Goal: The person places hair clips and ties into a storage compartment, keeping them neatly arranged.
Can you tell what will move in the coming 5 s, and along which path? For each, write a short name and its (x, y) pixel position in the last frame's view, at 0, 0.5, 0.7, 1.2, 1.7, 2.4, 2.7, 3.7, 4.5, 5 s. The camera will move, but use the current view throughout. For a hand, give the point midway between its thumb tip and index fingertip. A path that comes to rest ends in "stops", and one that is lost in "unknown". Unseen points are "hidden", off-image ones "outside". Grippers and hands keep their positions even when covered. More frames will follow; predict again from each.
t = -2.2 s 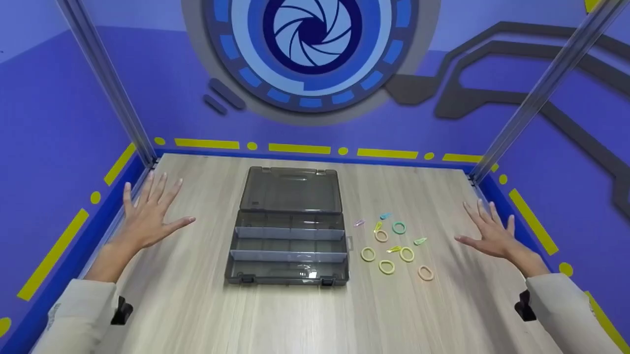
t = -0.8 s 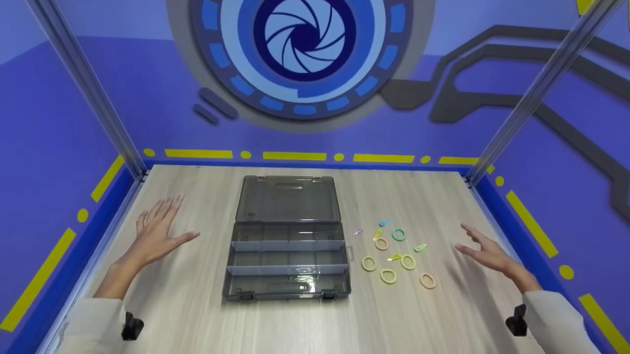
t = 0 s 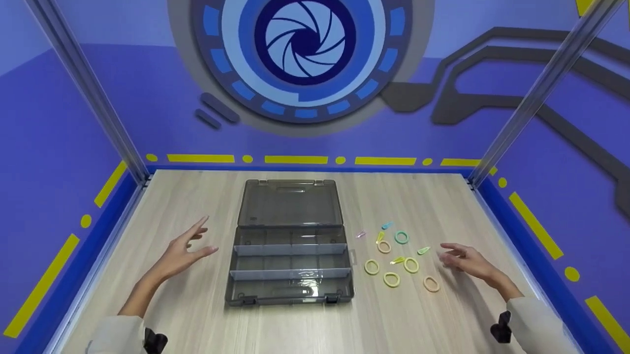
peach hair tie: (431, 284) (431, 284) (431, 284) (431, 284) (431, 286) (425, 269) (414, 264) (362, 246) (325, 248) (305, 248)
left hand: (216, 235) (231, 255) (234, 261) (239, 266) stops
right hand: (444, 254) (437, 260) (433, 261) (430, 273) (430, 281) (428, 267) (417, 260) (367, 245) (331, 248) (312, 249)

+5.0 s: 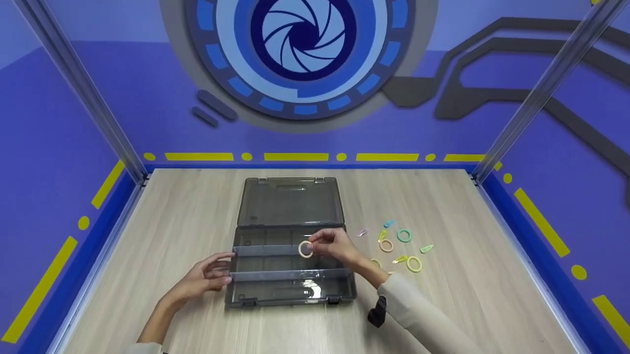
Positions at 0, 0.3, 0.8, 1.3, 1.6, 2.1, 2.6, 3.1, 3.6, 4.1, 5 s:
peach hair tie: (306, 249) (295, 256) (279, 261) (267, 263) (259, 265) (249, 267) stops
right hand: (313, 249) (301, 255) (287, 261) (275, 263) (268, 263) (258, 265) (259, 267) (264, 256) (293, 242) (324, 240) (394, 248)

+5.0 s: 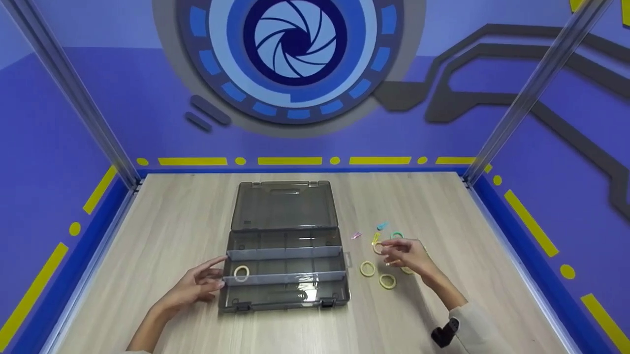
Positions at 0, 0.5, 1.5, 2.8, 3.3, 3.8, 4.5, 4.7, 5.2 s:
yellow hair tie: (387, 281) (387, 281) (387, 280) (379, 261) (358, 252) (338, 250) (309, 248) (302, 250) (286, 256)
right hand: (387, 250) (402, 271) (392, 279) (386, 260) (367, 251) (346, 251) (318, 248) (311, 251) (295, 256)

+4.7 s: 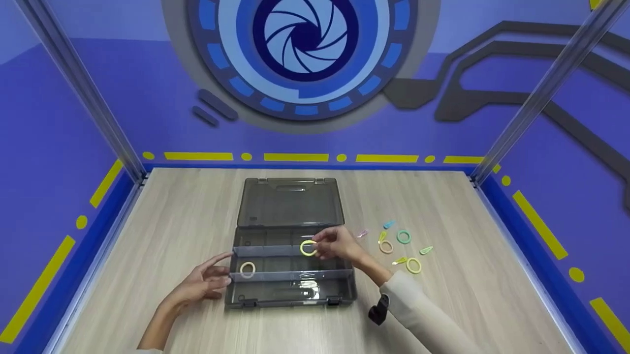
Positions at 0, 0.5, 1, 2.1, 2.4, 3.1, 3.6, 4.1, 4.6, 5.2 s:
yellow hair tie: (309, 248) (293, 254) (274, 261) (266, 268) stops
right hand: (318, 249) (302, 253) (283, 262) (278, 267) (281, 265) (321, 243) (379, 228) (409, 230) (413, 231) (410, 237)

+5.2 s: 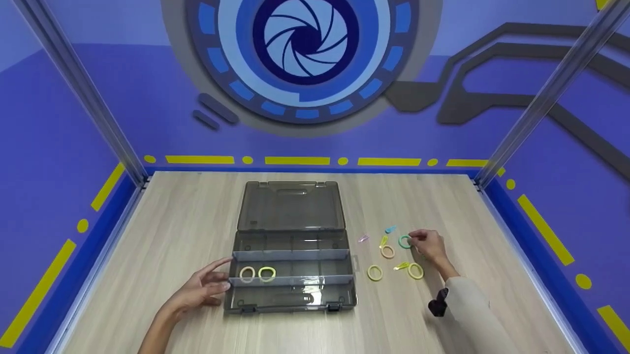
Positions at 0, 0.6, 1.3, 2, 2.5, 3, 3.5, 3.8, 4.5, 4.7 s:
green hair tie: (406, 242) (409, 245) (407, 245) (374, 243) (352, 245) (329, 251) (307, 261) (299, 265) (293, 269) (291, 269)
right hand: (412, 242) (416, 244) (415, 243) (382, 242) (359, 245) (337, 252) (315, 260) (306, 264) (300, 265) (300, 266)

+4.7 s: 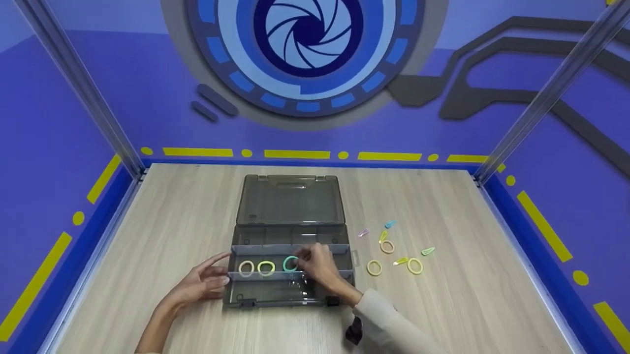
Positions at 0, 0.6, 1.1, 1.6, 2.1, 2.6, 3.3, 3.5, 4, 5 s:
yellow hair tie: (374, 267) (374, 267) (374, 267) (374, 267) (374, 267) (374, 267) (375, 270) (377, 266) (380, 257) (356, 252)
right hand: (300, 261) (298, 264) (322, 252) (378, 247) (387, 262) (384, 268) (380, 267) (383, 263) (386, 254) (363, 250)

